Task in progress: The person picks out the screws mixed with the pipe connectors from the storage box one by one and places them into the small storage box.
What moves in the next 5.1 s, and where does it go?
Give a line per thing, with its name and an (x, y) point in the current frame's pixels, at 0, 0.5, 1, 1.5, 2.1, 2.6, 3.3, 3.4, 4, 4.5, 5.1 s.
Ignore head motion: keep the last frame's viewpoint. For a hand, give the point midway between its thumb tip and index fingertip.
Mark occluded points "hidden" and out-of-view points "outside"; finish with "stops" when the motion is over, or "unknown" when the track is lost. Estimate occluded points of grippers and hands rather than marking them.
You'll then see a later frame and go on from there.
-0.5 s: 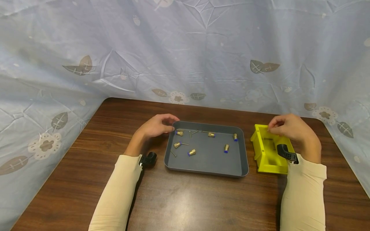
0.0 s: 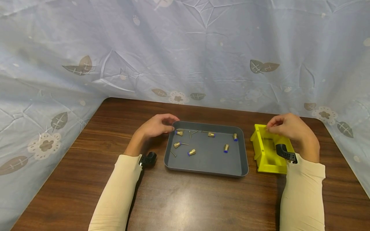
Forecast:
thin metal screw: (204, 132) (204, 132) (204, 132) (204, 132) (204, 132) (204, 132) (204, 132) (204, 132) (204, 132) (205, 138) (204, 143)
right hand: (258, 129) (249, 123) (235, 120) (224, 117) (208, 119) (198, 123) (195, 132) (196, 133) (199, 135) (199, 139) (201, 142)

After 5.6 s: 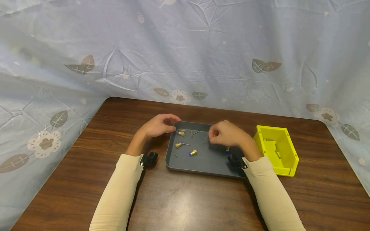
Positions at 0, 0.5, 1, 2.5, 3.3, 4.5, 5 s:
thin metal screw: (208, 139) (214, 133) (224, 129) (264, 126) (271, 131) hidden hidden
right hand: (205, 139) (212, 134) (222, 130) (259, 127) (265, 128) (254, 118) (240, 116)

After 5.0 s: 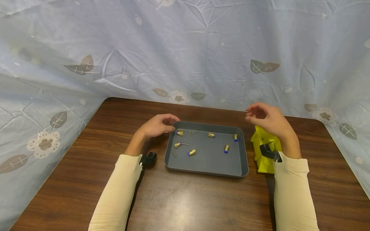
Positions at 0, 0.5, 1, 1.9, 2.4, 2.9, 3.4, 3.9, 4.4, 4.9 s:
thin metal screw: (195, 133) (195, 133) (195, 133) (195, 133) (195, 133) (195, 133) (195, 134) (196, 139) (198, 131) (217, 127)
right hand: (238, 116) (224, 118) (212, 121) (199, 124) (189, 128) (189, 133) (191, 135) (194, 137) (197, 133) (214, 129)

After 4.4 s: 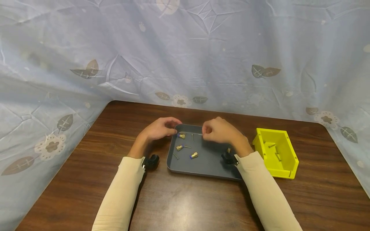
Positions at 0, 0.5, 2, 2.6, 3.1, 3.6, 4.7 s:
thin metal screw: (200, 134) (218, 130) (263, 130) (272, 133) (272, 135) (272, 136) hidden
right hand: (199, 135) (216, 132) (256, 131) (265, 133) (266, 134) (264, 133) (244, 120)

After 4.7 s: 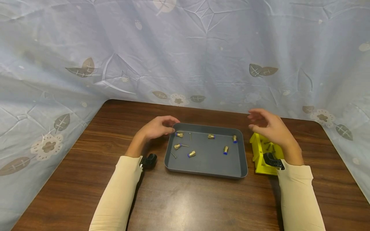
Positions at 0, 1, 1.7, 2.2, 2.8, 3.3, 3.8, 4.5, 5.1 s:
thin metal screw: (190, 135) (190, 135) (190, 135) (190, 135) (190, 135) (192, 139) (192, 143) (204, 137) (227, 133)
right hand: (241, 119) (224, 122) (204, 125) (188, 126) (184, 133) (186, 138) (191, 141) (202, 137) (224, 135)

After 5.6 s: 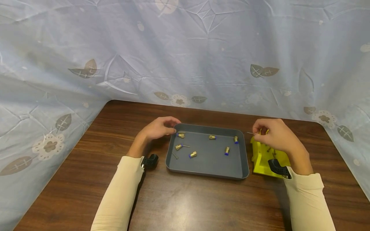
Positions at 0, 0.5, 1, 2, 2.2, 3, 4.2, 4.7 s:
thin metal screw: (250, 133) (267, 137) (267, 140) (266, 140) hidden hidden hidden hidden
right hand: (247, 134) (261, 136) (260, 138) (258, 136) (254, 130) (221, 124) (181, 138) (180, 146)

